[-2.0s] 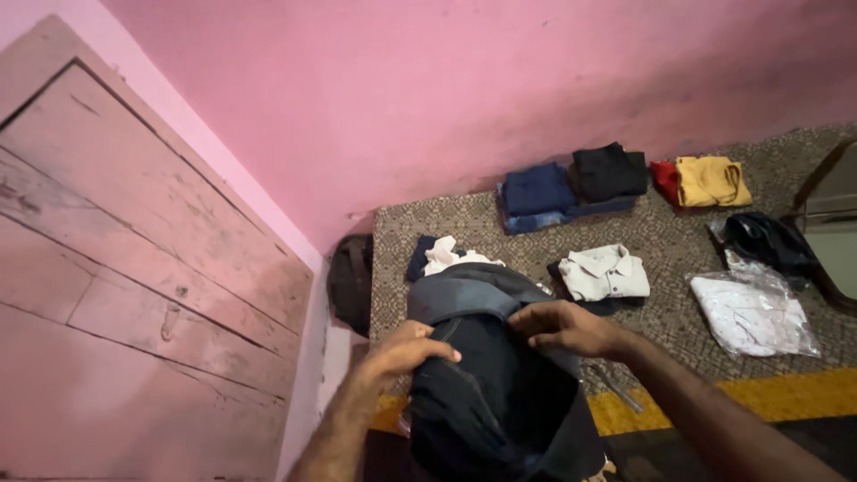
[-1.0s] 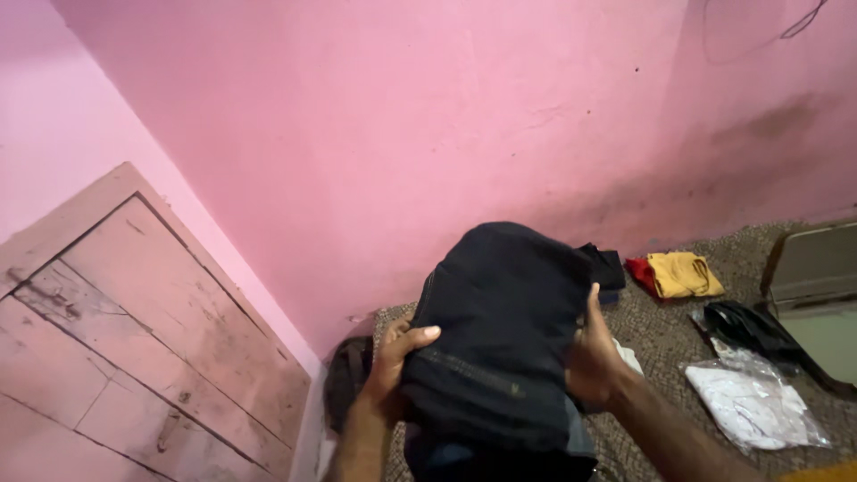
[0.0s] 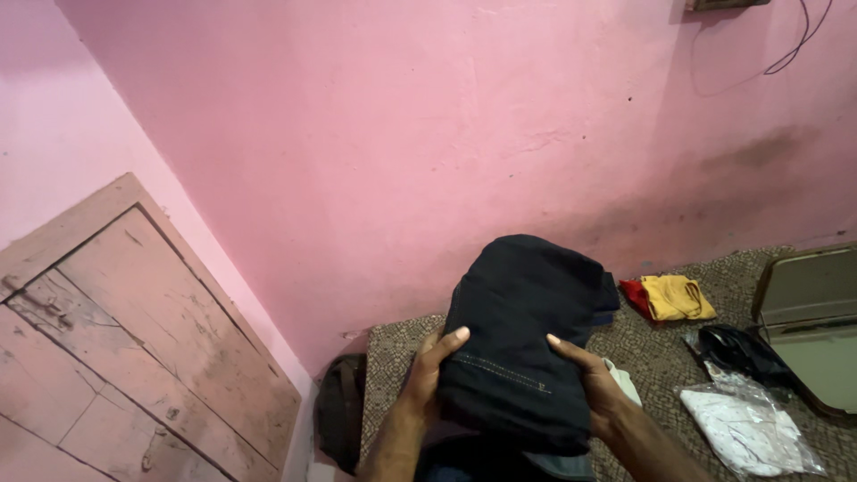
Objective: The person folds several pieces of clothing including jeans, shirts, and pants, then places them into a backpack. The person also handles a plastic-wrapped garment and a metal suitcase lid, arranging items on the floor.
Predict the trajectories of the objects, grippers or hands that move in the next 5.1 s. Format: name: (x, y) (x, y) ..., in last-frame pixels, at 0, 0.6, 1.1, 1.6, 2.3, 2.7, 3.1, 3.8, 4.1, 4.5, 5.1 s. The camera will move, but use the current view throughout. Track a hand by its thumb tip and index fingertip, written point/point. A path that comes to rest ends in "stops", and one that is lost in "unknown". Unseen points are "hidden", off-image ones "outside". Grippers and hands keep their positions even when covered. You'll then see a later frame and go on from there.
folded black jeans: (522, 345) (532, 339) (543, 336) (494, 298) (468, 327) (495, 361) (510, 374) (528, 290) (520, 291) (509, 303) (507, 307)
left hand: (463, 328)/(481, 321) (486, 361)/(454, 328) (489, 359)/(444, 307) (550, 382)/(517, 312) (432, 347)/(474, 338) (428, 361)/(460, 349) (448, 365)/(480, 368) (435, 357)/(481, 341) (496, 356)/(479, 324) (468, 349)/(466, 333) (462, 353)/(463, 331)
right hand: (552, 340)/(524, 351) (563, 342)/(538, 343) (562, 342)/(550, 336) (516, 354)/(532, 297) (466, 403)/(459, 375) (546, 313)/(545, 273) (532, 359)/(537, 344) (569, 296)/(548, 290) (563, 305)/(535, 299) (590, 305)/(571, 288) (579, 309)/(569, 291)

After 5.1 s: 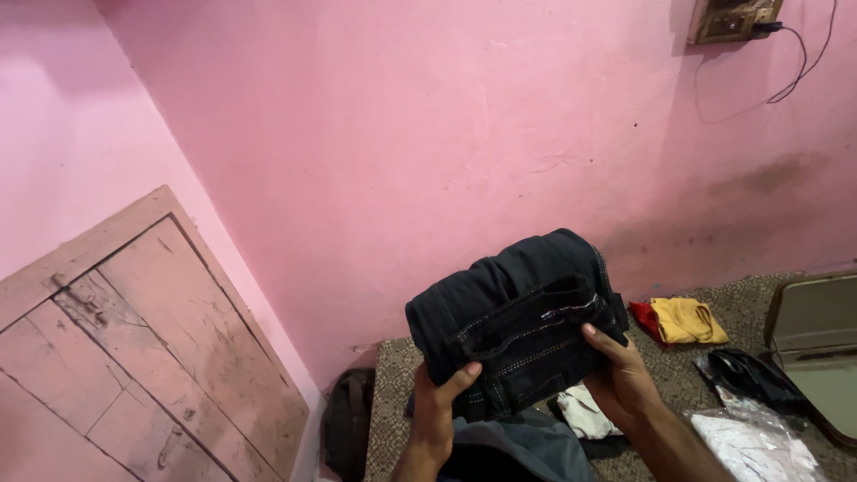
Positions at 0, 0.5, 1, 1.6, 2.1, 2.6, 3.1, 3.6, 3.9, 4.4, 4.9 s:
folded black jeans: (518, 324) (543, 306) (558, 290) (522, 294) (533, 343) (547, 353) (593, 323) (580, 338) (602, 352) (733, 390) (780, 441)
left hand: (475, 366)/(475, 346) (483, 352)/(409, 317) (574, 390)/(536, 310) (526, 330)/(488, 293) (485, 349)/(501, 331) (462, 327)/(509, 330) (504, 371)/(526, 334) (507, 345)/(538, 351) (522, 352)/(559, 361) (645, 370)/(647, 349) (719, 419)/(705, 401)
right hand: (589, 328)/(579, 311) (592, 319)/(600, 292) (562, 323)/(603, 291) (526, 333)/(550, 264) (569, 327)/(575, 321) (591, 339)/(575, 352) (632, 339)/(607, 338) (707, 342)/(630, 317) (772, 350)/(655, 311) outside/(807, 378) outside

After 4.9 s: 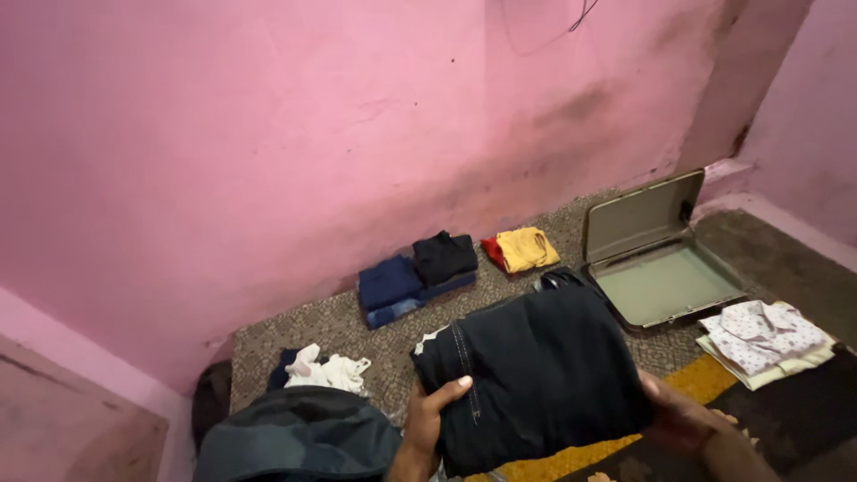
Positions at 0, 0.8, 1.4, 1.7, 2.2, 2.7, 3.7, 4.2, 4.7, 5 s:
folded black jeans: (533, 375) (480, 329) (465, 330) (452, 335) (429, 335) (404, 283) (395, 275) stops
left hand: (463, 383)/(464, 361) (425, 303)/(423, 298) (408, 295)/(412, 294) (406, 299)/(406, 295) (395, 320)/(384, 319) (376, 270)/(358, 268) (391, 282)/(379, 261) stops
right hand: (644, 382)/(609, 369) (529, 322)/(526, 321) (498, 327)/(504, 316) (486, 332)/(493, 323) (457, 323)/(464, 312) (421, 268)/(426, 263) (395, 276)/(391, 252) (398, 280)/(398, 256) stops

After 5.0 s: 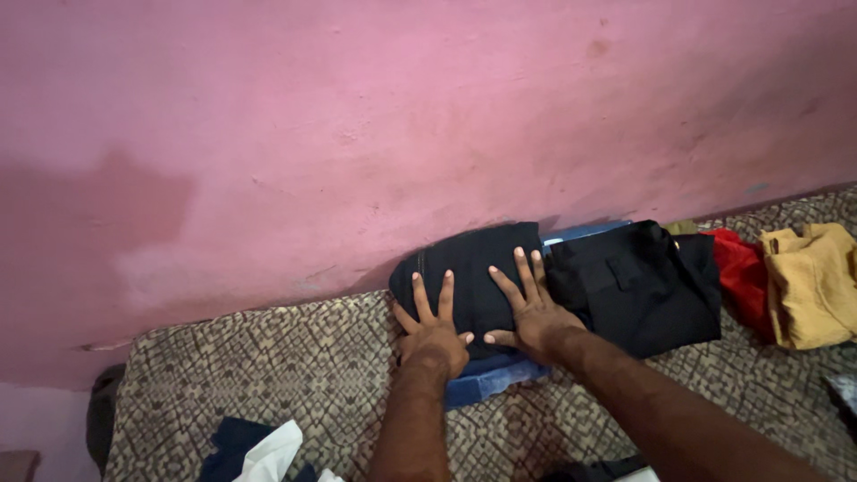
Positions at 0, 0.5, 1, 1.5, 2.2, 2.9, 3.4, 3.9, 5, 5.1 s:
folded black jeans: (469, 287) (467, 286) (469, 284) (471, 284) (490, 294) stops
left hand: (472, 339)/(446, 273) (471, 340)/(445, 271) (471, 334)/(447, 267) (473, 334)/(449, 273) (450, 377)/(418, 328) unknown
right hand: (486, 342)/(494, 268) (485, 342)/(492, 267) (484, 338)/(493, 263) (486, 338)/(495, 266) (537, 364)/(551, 275) outside unknown

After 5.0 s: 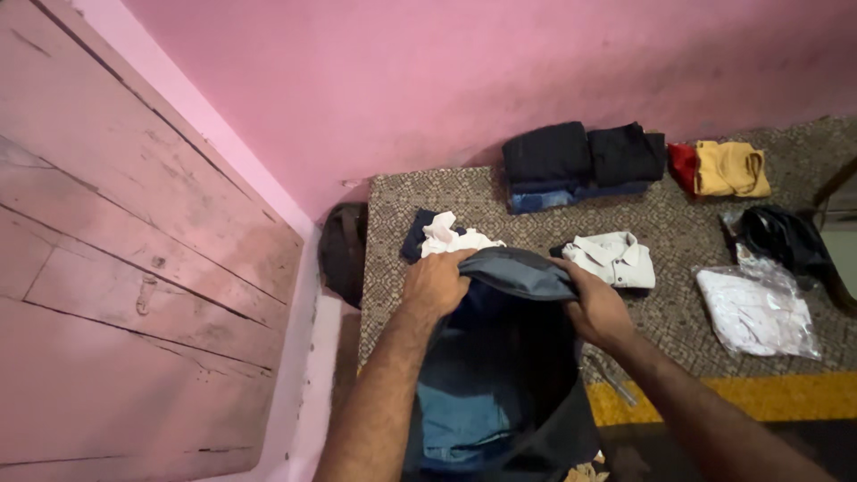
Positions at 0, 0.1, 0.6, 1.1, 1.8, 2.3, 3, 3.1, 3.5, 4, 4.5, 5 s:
gray and black backpack: (498, 368) (495, 365) (484, 369) (462, 337) (474, 373) (474, 373) (474, 373) (474, 373) (453, 369) (443, 355) (438, 303) (438, 303)
folded light blue jeans: (462, 422) (462, 422) (462, 422) (462, 422) (464, 418) (467, 429) (467, 408) (470, 395) (460, 353) (440, 349) (479, 324) (547, 301)
left hand: (465, 282)/(471, 253) (460, 278)/(465, 262) (461, 287)/(447, 288) (436, 233)/(431, 225) (433, 440)/(442, 406) (439, 443)/(449, 425) (445, 410)/(445, 395) (444, 389)/(445, 371) (443, 346)/(449, 320) (463, 347)/(463, 322) (470, 204)/(475, 227) (474, 204)/(523, 220)
right hand: (568, 302)/(553, 257) (565, 291)/(545, 257) (546, 281)/(533, 276) (509, 281)/(528, 246) (512, 418)/(519, 407) (492, 411)/(503, 392) (500, 398)/(515, 381) (503, 376)/(508, 366) (476, 400)/(481, 305) (505, 348)/(505, 319) (558, 304)/(548, 293) (601, 272)/(608, 261)

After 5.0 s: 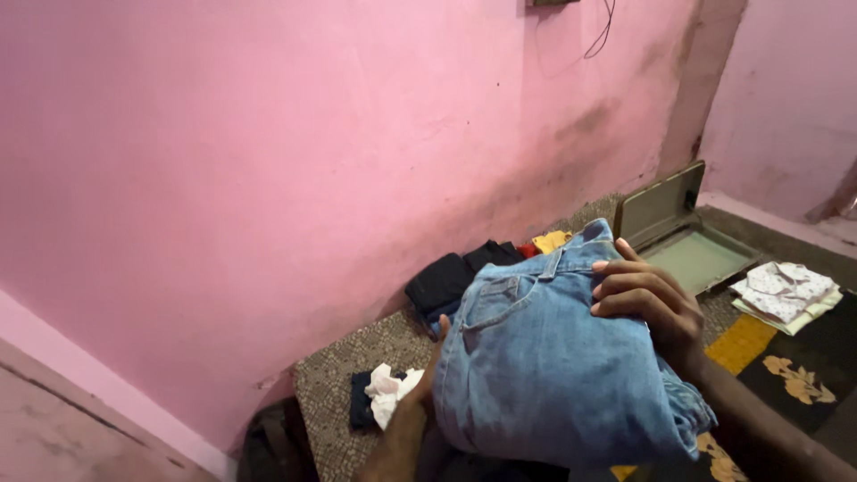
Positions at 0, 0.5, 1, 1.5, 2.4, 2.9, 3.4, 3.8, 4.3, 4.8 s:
folded light blue jeans: (562, 359) (562, 309) (564, 310) (577, 295) (656, 232) (608, 262) (602, 285) (598, 282) (607, 283) (614, 284)
left hand: (457, 322)/(491, 320) (464, 315)/(473, 292) (477, 316)/(465, 281) (501, 310)/(478, 268) (625, 331)/(602, 250) (556, 266)/(547, 268) (547, 274)/(547, 259) (523, 267)/(531, 261) (546, 274)/(547, 265) (554, 279)/(549, 270)
right hand: (596, 313)/(595, 304) (597, 259)/(605, 217) (642, 260)/(594, 287) (619, 280)/(604, 292) (656, 229)/(618, 241) (653, 230)/(624, 213) (641, 256)/(601, 285) (635, 249)/(629, 224) (643, 260)/(612, 263) (638, 263)/(619, 259)

